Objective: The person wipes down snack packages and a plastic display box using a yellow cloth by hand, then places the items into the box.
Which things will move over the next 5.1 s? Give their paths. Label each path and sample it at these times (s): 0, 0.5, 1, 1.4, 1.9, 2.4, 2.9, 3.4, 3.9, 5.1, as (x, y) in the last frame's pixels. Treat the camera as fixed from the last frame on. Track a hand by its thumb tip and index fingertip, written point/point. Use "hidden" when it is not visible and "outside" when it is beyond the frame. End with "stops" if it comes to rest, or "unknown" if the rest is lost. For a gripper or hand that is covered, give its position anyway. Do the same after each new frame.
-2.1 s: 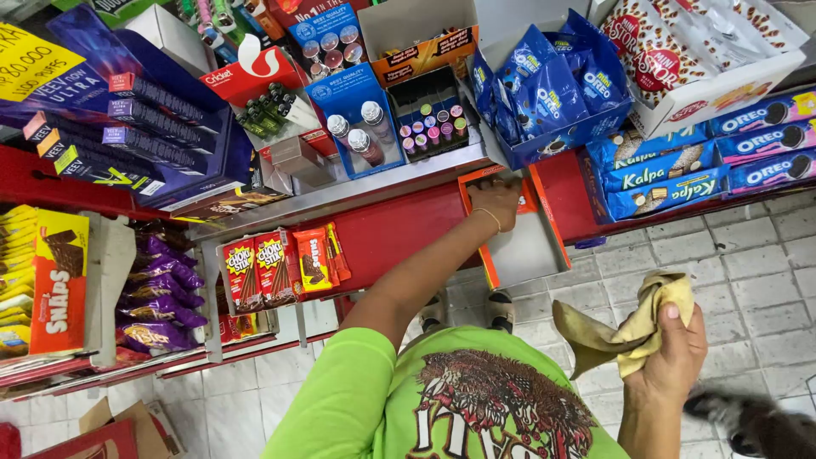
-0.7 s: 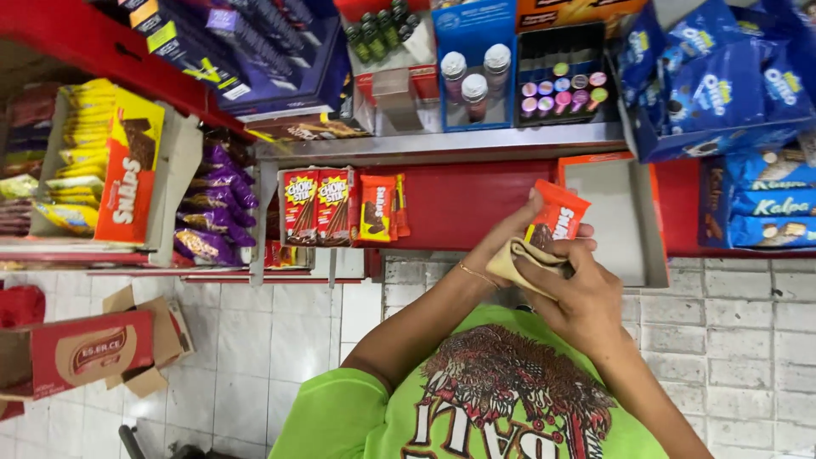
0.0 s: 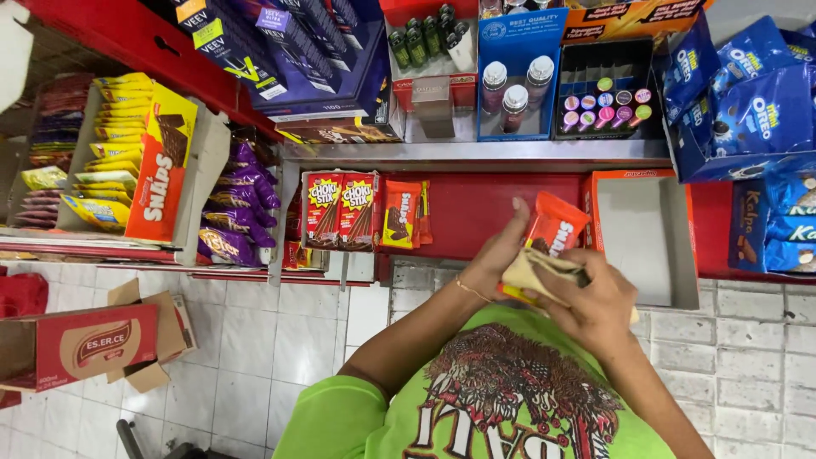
yellow cloth: (535, 274) (587, 245) (601, 260) (559, 291) (608, 279) (565, 263) (566, 284) (567, 271) (584, 242) (575, 294)
orange and yellow Snaps packet: (548, 240) (529, 273) (536, 264) (536, 243) (559, 276) (540, 246) (533, 250) (532, 270) (535, 287) (495, 246)
left hand: (514, 207)/(551, 233) (523, 223)/(552, 257) (530, 222)/(557, 253) (515, 197)/(541, 220) (556, 234)/(565, 206) (524, 194)/(574, 217) (521, 198)/(554, 226) (518, 235)/(538, 261) (538, 240)/(538, 273) (470, 214)/(492, 210)
right hand: (540, 283)/(539, 268) (581, 261)/(593, 240) (599, 272)/(611, 249) (557, 307)/(557, 286) (598, 285)/(607, 271) (557, 276)/(559, 259) (567, 297)/(563, 277) (561, 287)/(560, 267) (582, 259)/(570, 246) (551, 313)/(545, 291)

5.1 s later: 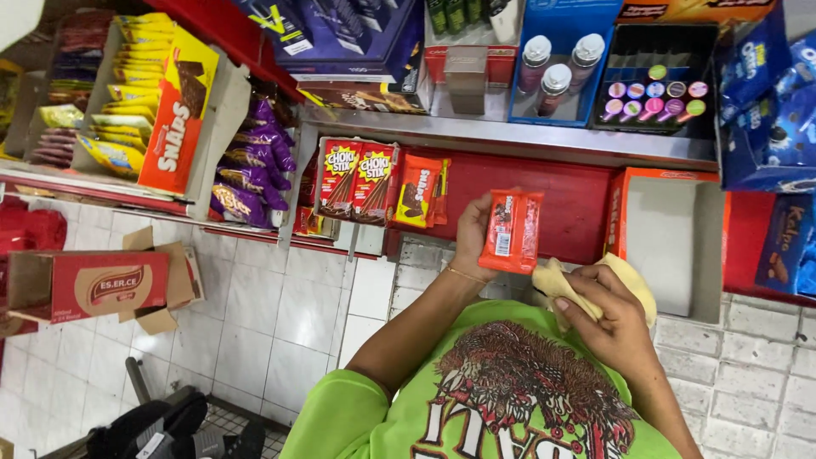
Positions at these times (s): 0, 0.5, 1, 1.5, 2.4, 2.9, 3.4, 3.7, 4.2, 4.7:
yellow cloth: (589, 286) (588, 288) (710, 335) (704, 312) (625, 246) (629, 242) (631, 237) (626, 240) (642, 246) (627, 263)
orange display box: (668, 242) (668, 242) (668, 242) (660, 235) (548, 234) (549, 233) (545, 233) (542, 236) (547, 236) (539, 238)
orange and yellow Snaps packet: (510, 231) (475, 210) (507, 216) (534, 224) (525, 206) (554, 216) (555, 228) (542, 225) (522, 213) (521, 199)
left hand: (488, 196)/(511, 193) (471, 195)/(471, 182) (510, 207)/(508, 197) (545, 217)/(537, 200) (532, 229)/(522, 185) (539, 235)/(554, 206) (540, 239)/(559, 214) (539, 235)/(557, 210) (524, 232)/(513, 190) (501, 231)/(514, 190)
right hand: (561, 303)/(558, 280) (545, 306)/(541, 283) (725, 316)/(767, 312) (707, 305)/(738, 295) (614, 249)/(628, 229) (616, 249)/(631, 229) (617, 245)/(632, 228) (614, 245)/(629, 228) (617, 247)/(648, 233) (592, 269)/(637, 251)

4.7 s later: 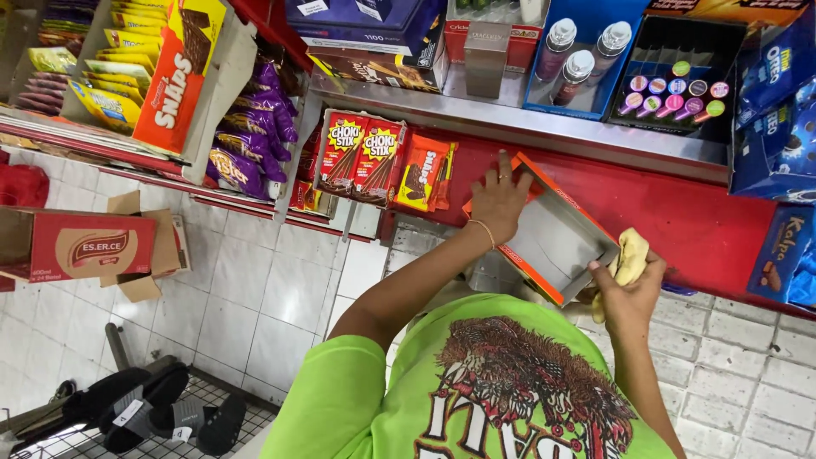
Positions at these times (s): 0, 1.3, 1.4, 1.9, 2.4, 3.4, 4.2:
yellow cloth: (629, 260) (599, 227) (599, 228) (601, 230) (621, 228) stops
orange display box: (543, 229) (512, 212) (512, 213) (513, 214) (526, 218) (535, 228) (529, 227)
orange and yellow Snaps packet: (525, 189) (478, 201) stops
orange and yellow Snaps packet: (422, 172) (405, 150) (400, 142) (514, 207) (531, 217) (507, 211) (520, 209)
left hand: (503, 220)/(521, 179) (420, 166)/(392, 133) (421, 165)/(391, 129) (519, 227)/(515, 186) (542, 239)/(530, 193) (513, 228)/(501, 192) (525, 235)/(522, 204)
right hand: (593, 264)/(640, 249) (578, 233)/(605, 219) (577, 234)/(605, 220) (578, 237)/(606, 220) (593, 237)/(629, 215) (606, 239)/(629, 217) (603, 238)/(624, 217)

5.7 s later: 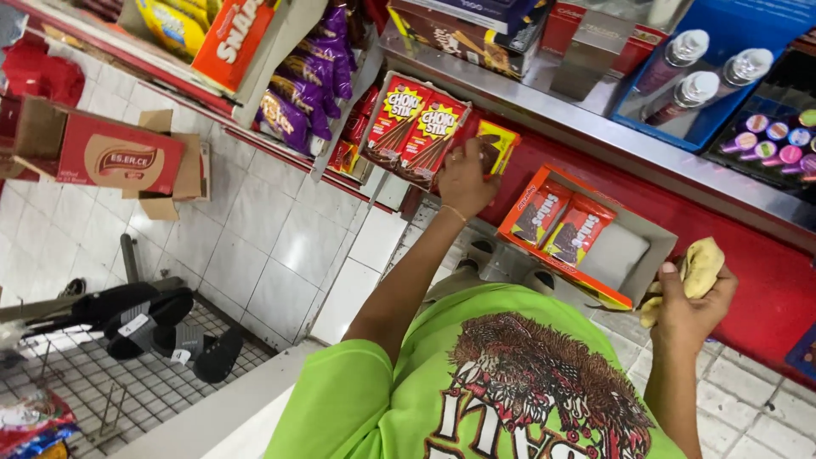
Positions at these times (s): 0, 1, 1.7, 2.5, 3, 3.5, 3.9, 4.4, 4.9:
yellow cloth: (697, 272) (746, 296) (582, 290) (679, 243) (730, 295) (711, 309) (655, 291) stops
orange display box: (588, 237) (630, 235) (630, 235) (630, 235) (630, 235) (630, 235) (619, 232) (624, 233) (616, 232)
small stack of Snaps packets: (486, 153) (586, 218) (593, 212) (611, 265) (622, 230) (630, 243) (637, 242) (628, 250) (625, 249)
left hand: (494, 181)/(480, 143) (550, 196)/(595, 199) (563, 183)/(608, 193) (607, 243)/(624, 238) (628, 231)/(616, 174) (645, 256)/(612, 212) (641, 259)/(627, 224) (617, 264)/(633, 249) (608, 263)/(618, 255)
right hand: (672, 273)/(707, 262) (714, 294)/(760, 274) (573, 311)/(574, 288) (674, 266)/(690, 239) (711, 305)/(742, 280) (695, 313)/(720, 296) (628, 295)/(656, 285) stops

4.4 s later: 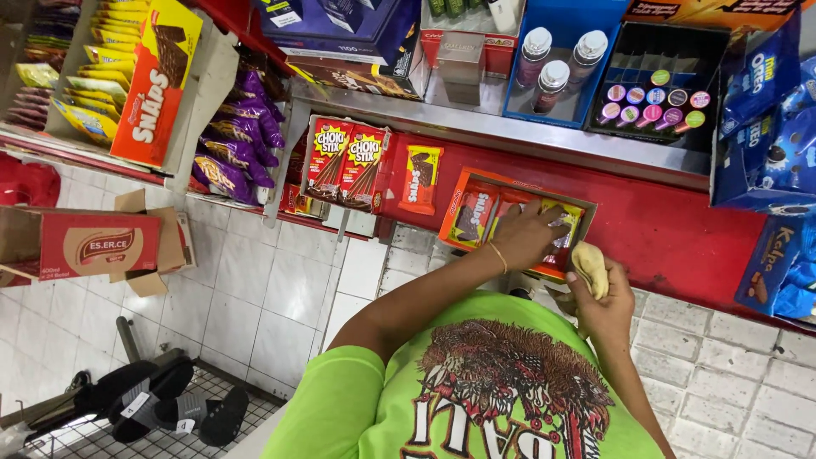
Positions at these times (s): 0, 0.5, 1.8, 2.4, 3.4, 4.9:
orange display box: (518, 224) (511, 224) (500, 223) (495, 225) (507, 226) (502, 220)
left hand: (552, 249)/(564, 231) (544, 250)/(554, 240) (524, 231)/(535, 207) (541, 229)/(533, 205) (545, 232)/(541, 218) (545, 227)/(559, 207)

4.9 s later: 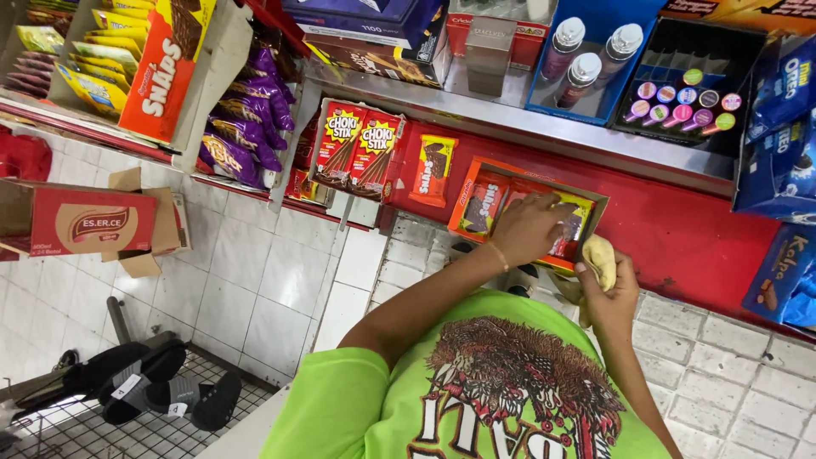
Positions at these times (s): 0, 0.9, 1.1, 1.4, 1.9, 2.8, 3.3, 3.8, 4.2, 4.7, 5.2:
yellow cloth: (598, 263) (596, 269) (598, 269) (595, 268) (600, 270) (598, 266) (597, 263) (599, 263) (601, 266) (596, 264) (526, 235)
orange display box: (528, 215) (528, 219) (528, 220) (528, 218) (530, 220) (527, 217) (527, 214) (526, 214) (528, 217) (523, 220) (466, 192)
orange and yellow Snaps packet: (432, 170) (436, 164) (426, 160) (464, 176) (551, 221) (536, 214) (536, 210) (537, 210) (535, 214) (524, 221) (524, 221)
left hand: (560, 226)/(575, 207) (453, 186)/(428, 158) (449, 174)/(413, 143) (500, 195)/(443, 137) (556, 243)/(545, 209) (550, 241)/(535, 199) (552, 239)/(535, 197) (551, 238)/(534, 197) (543, 233)/(535, 197) (463, 235)/(455, 211) (416, 211)/(404, 187)
right hand: (575, 266)/(595, 253) (576, 268)/(599, 256) (579, 270)/(602, 259) (577, 268)/(598, 255) (584, 269)/(605, 259) (582, 266)/(601, 254) (578, 266)/(598, 252) (585, 261)/(604, 254) (585, 262)/(610, 257) (572, 265)/(598, 256) (510, 235)/(529, 224)

